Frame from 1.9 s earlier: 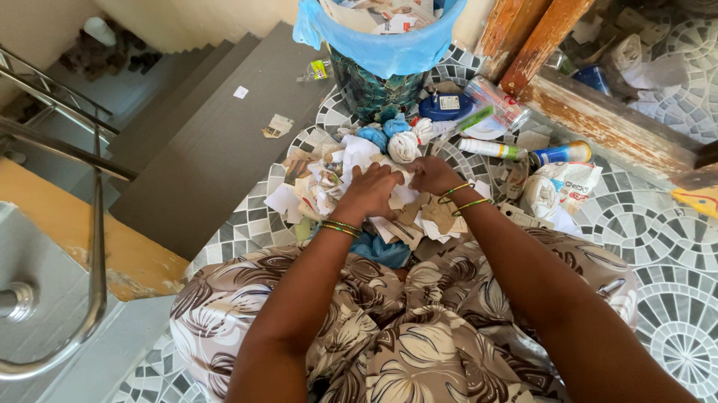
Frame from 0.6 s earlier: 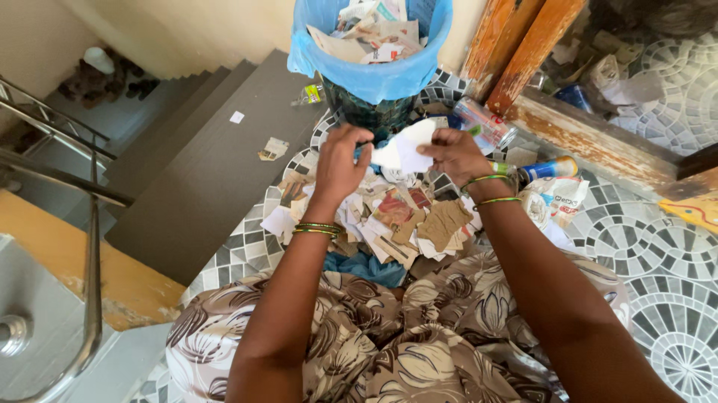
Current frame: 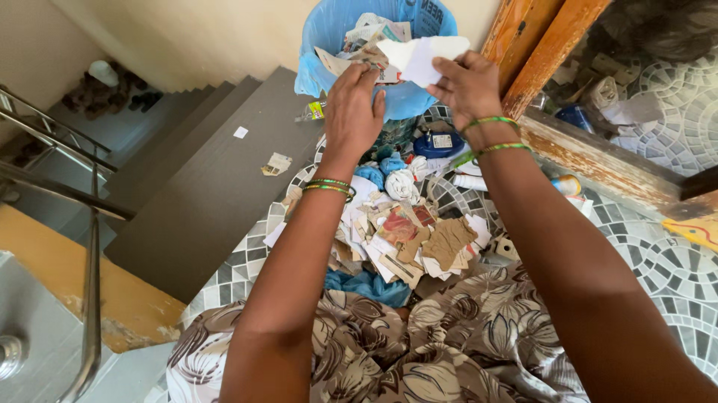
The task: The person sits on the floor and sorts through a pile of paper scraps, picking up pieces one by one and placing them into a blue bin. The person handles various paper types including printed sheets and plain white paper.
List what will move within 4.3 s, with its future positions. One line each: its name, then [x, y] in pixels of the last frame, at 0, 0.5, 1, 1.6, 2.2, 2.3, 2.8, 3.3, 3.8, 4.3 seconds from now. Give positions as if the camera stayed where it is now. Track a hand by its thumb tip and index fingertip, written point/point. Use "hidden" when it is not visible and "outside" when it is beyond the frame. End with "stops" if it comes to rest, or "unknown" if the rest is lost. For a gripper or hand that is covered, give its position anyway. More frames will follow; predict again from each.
torn white paper piece: [422, 58] [399, 56] [385, 68] stops
red printed scrap with white paper: [397, 227] [397, 227] [397, 227] [397, 227] [397, 227] [397, 227] [397, 220] [396, 221] [396, 210] [418, 179]
left hand: [381, 93]/[375, 70] [385, 90]/[382, 69] [390, 92]/[391, 74] [383, 166]/[383, 164] [376, 216]/[376, 217] [381, 222]/[375, 218] [389, 232]/[378, 208] [387, 229]/[377, 202] [370, 180]/[361, 182] [396, 183]/[393, 184]
right hand: [438, 57]/[440, 63] [419, 47]/[419, 46] [428, 60]/[429, 53] [422, 154]/[418, 147] [404, 208]/[404, 200] [406, 211]/[405, 202] [406, 224]/[403, 202] [405, 227]/[401, 216] [408, 209]/[403, 197] [430, 171]/[427, 164]

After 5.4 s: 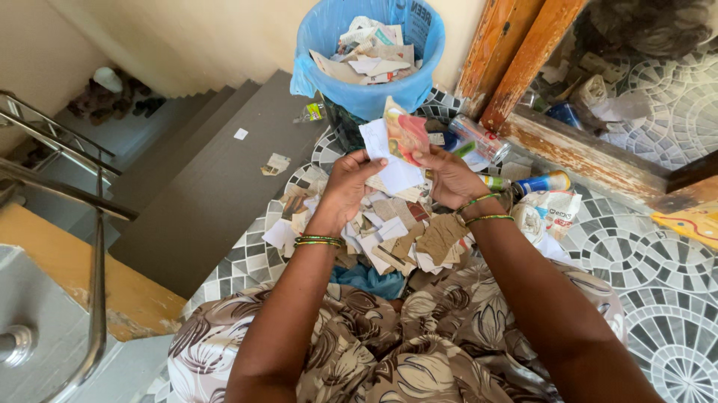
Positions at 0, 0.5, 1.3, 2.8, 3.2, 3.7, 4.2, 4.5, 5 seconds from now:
red printed scrap with white paper: [398, 146] [385, 87] [372, 44] [372, 63] stops
left hand: [385, 162]/[388, 156] [368, 95]/[365, 95] [352, 57]/[350, 44] [374, 81]/[370, 62] [361, 154]/[367, 153] [364, 204]/[357, 200] [372, 207]/[359, 197] [374, 205]/[359, 195] [382, 209]/[365, 194]
right hand: [416, 152]/[407, 145] [417, 96]/[425, 67] [398, 43]/[403, 31] [422, 75]/[420, 56] [417, 143]/[416, 133] [398, 195]/[399, 186] [401, 208]/[406, 194] [398, 211]/[404, 193] [399, 211]/[401, 193]

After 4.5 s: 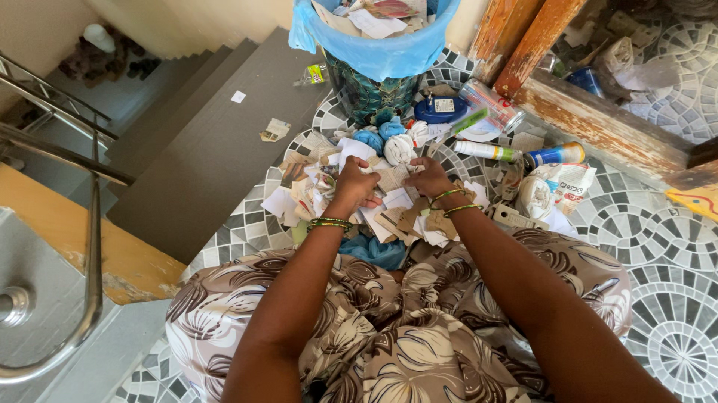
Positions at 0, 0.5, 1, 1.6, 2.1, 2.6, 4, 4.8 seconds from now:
beige scrap with white slip: [393, 186] [393, 184] [396, 183] [393, 181] [400, 161] [420, 101] [381, 30] [381, 30]
left hand: [379, 175]/[365, 164] [388, 180]/[371, 164] [389, 178]/[371, 156] [386, 180]/[372, 160] [387, 146]/[365, 130] [383, 101]/[366, 82] outside [372, 61]/[367, 39]
right hand: [404, 184]/[411, 165] [405, 183]/[407, 165] [406, 180]/[408, 162] [406, 196]/[400, 169] [410, 159]/[407, 143] [434, 102]/[431, 89] outside [426, 78]/[421, 72]

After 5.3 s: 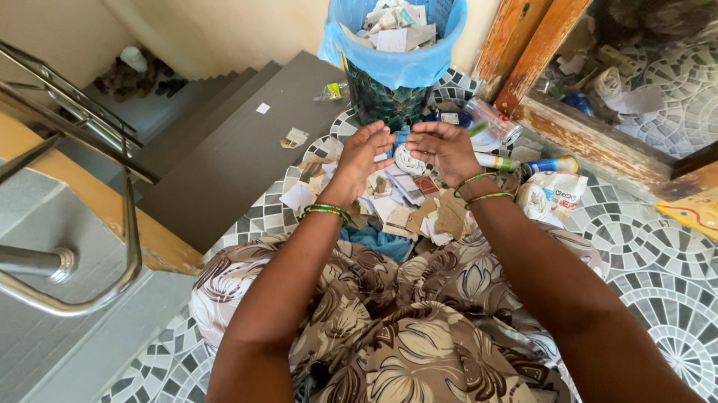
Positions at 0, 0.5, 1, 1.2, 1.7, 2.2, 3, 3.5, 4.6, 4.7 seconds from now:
plain white paper sheet: [403, 182] [403, 182] [399, 189] [399, 190] [400, 188] [415, 162] [404, 47] [393, 27] [391, 38] [391, 38]
left hand: [384, 132]/[384, 125] [385, 166]/[376, 162] [398, 170]/[383, 164] [399, 170]/[385, 164] [394, 167]/[383, 161] [392, 154]/[391, 151] [393, 55]/[394, 63] [387, 26]/[385, 32] [359, 166]/[364, 159] [364, 176]/[367, 170]
right hand: [421, 136]/[417, 130] [400, 190]/[402, 178] [390, 203]/[407, 179] [395, 204]/[403, 176] [417, 186]/[415, 177] [428, 159]/[424, 150] [424, 51]/[424, 37] [416, 29]/[418, 20] [432, 172]/[429, 169] [431, 178]/[427, 176]

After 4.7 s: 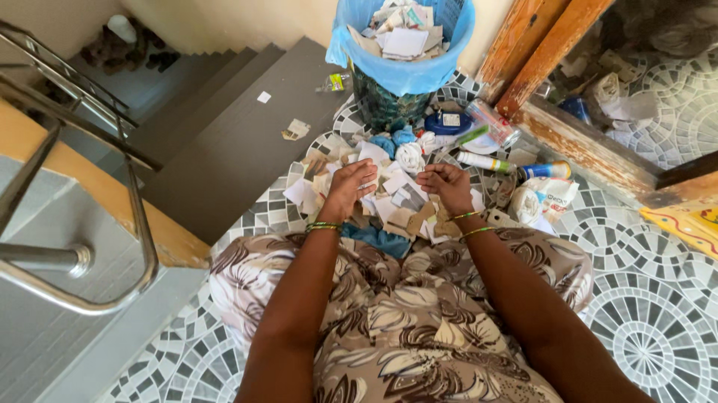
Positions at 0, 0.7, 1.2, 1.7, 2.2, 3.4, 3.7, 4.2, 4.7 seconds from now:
grey printed paper with white scraps: [407, 197] [407, 197] [401, 190] [405, 183] [407, 164] [400, 25] [397, 29] [401, 35] [401, 35]
left hand: [368, 167]/[371, 162] [383, 182]/[373, 173] [390, 179]/[381, 170] [390, 171]/[382, 167] [398, 161]/[398, 163] [389, 23]/[388, 22] [389, 22]/[387, 24] [384, 10]/[379, 5] [377, 30]/[383, 19]
right hand: [430, 171]/[426, 169] [410, 193]/[414, 184] [406, 192]/[405, 173] [416, 177]/[415, 164] [424, 160]/[421, 146] [422, 20]/[419, 16] [414, 18]/[413, 15] [423, 21]/[421, 12] [424, 53]/[411, 37]

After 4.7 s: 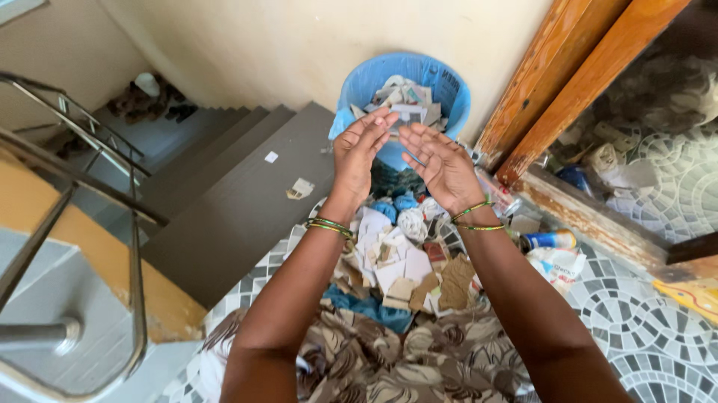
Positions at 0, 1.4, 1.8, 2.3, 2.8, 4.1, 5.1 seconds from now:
bunch of white paper pieces: [414, 263] [414, 263] [414, 263] [406, 252] [408, 249] [431, 223] [414, 115]
left hand: [381, 122]/[387, 110] [387, 238]/[384, 224] [391, 256]/[387, 231] [390, 256]/[388, 229] [395, 250]/[388, 226] [397, 214]/[408, 215] [393, 121]/[398, 116]
right hand: [427, 143]/[414, 127] [425, 233]/[423, 226] [414, 249]/[415, 237] [411, 252]/[413, 232] [414, 239]/[414, 235] [460, 214]/[459, 209] [450, 108]/[432, 105]

